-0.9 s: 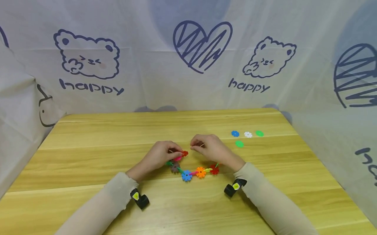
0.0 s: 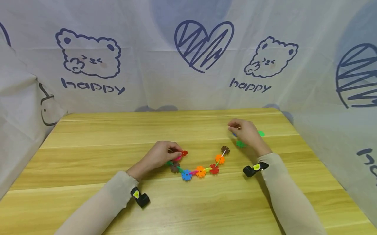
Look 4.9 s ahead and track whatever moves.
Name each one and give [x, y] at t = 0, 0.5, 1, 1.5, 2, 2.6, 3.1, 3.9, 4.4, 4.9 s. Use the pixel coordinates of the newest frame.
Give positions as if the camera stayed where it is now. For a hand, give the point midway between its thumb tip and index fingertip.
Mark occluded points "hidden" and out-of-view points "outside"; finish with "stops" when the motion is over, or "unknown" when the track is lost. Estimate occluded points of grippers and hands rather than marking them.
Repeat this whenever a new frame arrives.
blue snowflake block: [234, 134] [236, 132] [237, 133] [236, 134] [218, 135] [201, 146] [196, 148] [193, 153] stops
right hand: [225, 126] [231, 130] [232, 131] [231, 131] [215, 132] [200, 142] [196, 145] [195, 149] stops

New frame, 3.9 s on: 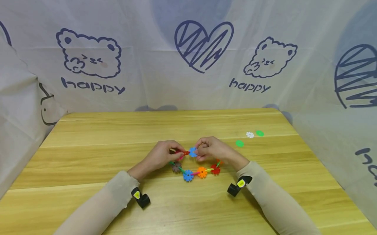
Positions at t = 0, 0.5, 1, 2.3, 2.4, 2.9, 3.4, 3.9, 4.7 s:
left hand: [183, 152] [185, 153] [186, 151] [191, 144] [192, 146] [191, 149] stops
right hand: [194, 149] [194, 149] [193, 149] [219, 137] [223, 136] [234, 137] [235, 142] [236, 141] [233, 136]

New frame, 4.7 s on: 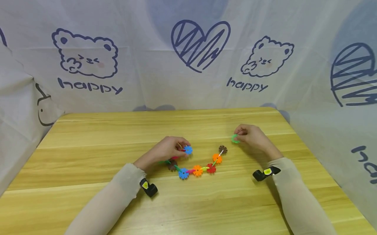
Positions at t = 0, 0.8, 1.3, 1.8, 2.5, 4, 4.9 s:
green snowflake block: [235, 139] [210, 140] [200, 144] [196, 147] [194, 147] [194, 150] [193, 151]
right hand: [230, 136] [208, 137] [199, 141] [196, 145] [195, 146] [204, 137] [237, 128]

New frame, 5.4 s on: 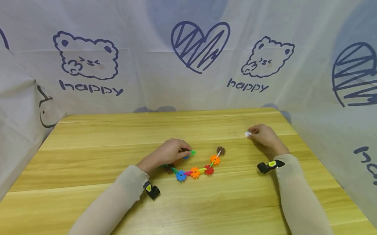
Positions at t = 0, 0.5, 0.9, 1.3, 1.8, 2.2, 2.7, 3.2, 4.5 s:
white snowflake block: [248, 134] [248, 135] [241, 132] [226, 134] [212, 139] [204, 146] [201, 148] [200, 148] [198, 147]
right hand: [243, 133] [244, 134] [239, 130] [225, 131] [212, 137] [205, 142] [201, 144] stops

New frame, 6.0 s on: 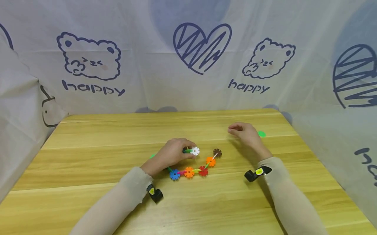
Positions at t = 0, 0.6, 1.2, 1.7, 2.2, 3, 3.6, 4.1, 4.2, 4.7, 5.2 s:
green snowflake block: [262, 134] [262, 134] [262, 133] [261, 134] [246, 135] [220, 138] [207, 146] [202, 148] stops
right hand: [225, 128] [247, 127] [256, 132] [255, 133] [243, 131] [218, 136] [206, 144] [202, 145] [202, 146] stops

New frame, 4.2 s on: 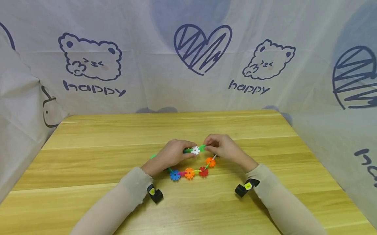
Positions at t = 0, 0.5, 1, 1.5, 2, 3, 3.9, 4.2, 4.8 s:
chain of multicolored snowflake blocks: [175, 174] [175, 175] [176, 176] [175, 177] [174, 178] [169, 179] [167, 179] stops
right hand: [203, 146] [202, 147] [200, 147] [205, 141] [213, 144] [207, 145] [205, 144] stops

